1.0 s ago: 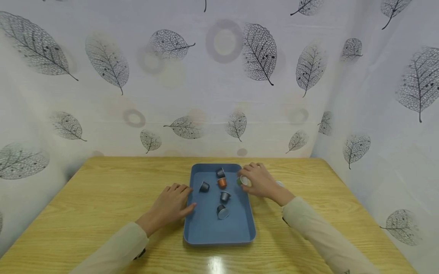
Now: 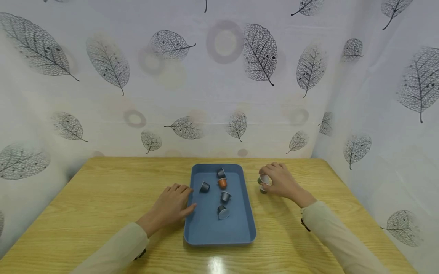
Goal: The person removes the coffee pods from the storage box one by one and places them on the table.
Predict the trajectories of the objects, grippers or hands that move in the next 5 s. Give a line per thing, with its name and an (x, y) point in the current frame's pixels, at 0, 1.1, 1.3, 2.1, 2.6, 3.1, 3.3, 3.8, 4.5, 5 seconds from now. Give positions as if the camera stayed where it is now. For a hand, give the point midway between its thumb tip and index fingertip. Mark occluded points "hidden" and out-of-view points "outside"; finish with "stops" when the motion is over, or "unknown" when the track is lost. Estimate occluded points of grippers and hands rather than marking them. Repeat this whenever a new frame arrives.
green coffee pod: (264, 180) (286, 179) (288, 179) (292, 185) stops
right hand: (260, 180) (282, 179) (285, 179) (288, 186) (288, 188) (288, 187) (288, 187) (285, 184) (268, 187) (253, 188)

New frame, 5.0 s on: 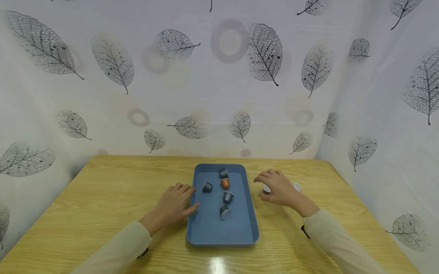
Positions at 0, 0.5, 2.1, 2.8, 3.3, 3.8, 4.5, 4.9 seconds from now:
dark gray coffee pod: (228, 198) (228, 198) (228, 198) (229, 198) (228, 198) (230, 197) (234, 195) (237, 192)
right hand: (256, 189) (243, 192) (226, 198) (226, 199) (227, 200) (228, 198) (233, 197) (236, 192)

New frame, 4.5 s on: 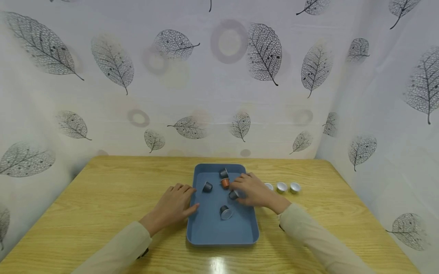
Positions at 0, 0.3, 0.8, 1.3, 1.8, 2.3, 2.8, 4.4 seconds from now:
dark gray coffee pod: (234, 195) (237, 192) (245, 189) (255, 189) (262, 192) (267, 196) (269, 199) (270, 200)
right hand: (233, 197) (236, 192) (245, 190) (254, 190) (260, 193) (265, 198) (267, 201) (268, 201)

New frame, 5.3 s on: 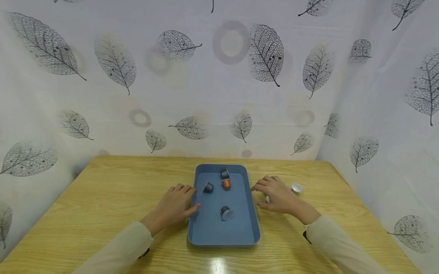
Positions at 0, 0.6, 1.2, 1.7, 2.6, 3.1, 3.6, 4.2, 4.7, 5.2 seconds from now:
right hand: (254, 198) (245, 200) (233, 207) (227, 212) (226, 214) (225, 215) (223, 216) (223, 218) (226, 214) (224, 213)

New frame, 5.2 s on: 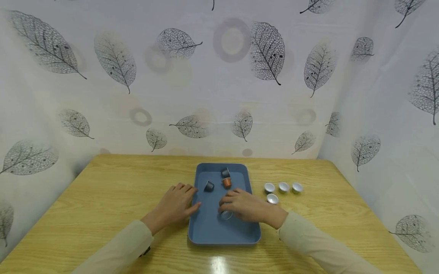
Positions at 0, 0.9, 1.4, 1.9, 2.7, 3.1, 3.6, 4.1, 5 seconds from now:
dark gray coffee pod: (226, 214) (225, 215) (226, 213) (230, 208) (243, 198) (254, 196) (268, 194) (279, 195) (287, 197)
right hand: (225, 212) (224, 217) (224, 216) (228, 210) (242, 200) (253, 197) (267, 196) (279, 197) (286, 200)

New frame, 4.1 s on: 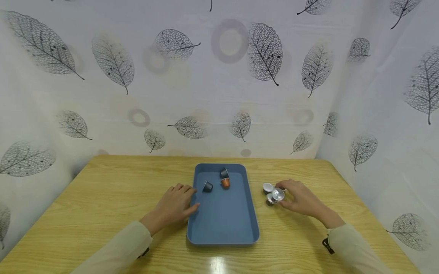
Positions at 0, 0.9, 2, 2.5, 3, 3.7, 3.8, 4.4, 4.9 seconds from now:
right hand: (277, 197) (284, 199) (283, 201) (284, 201) (284, 199) (275, 193) (271, 192) (252, 190) (238, 189)

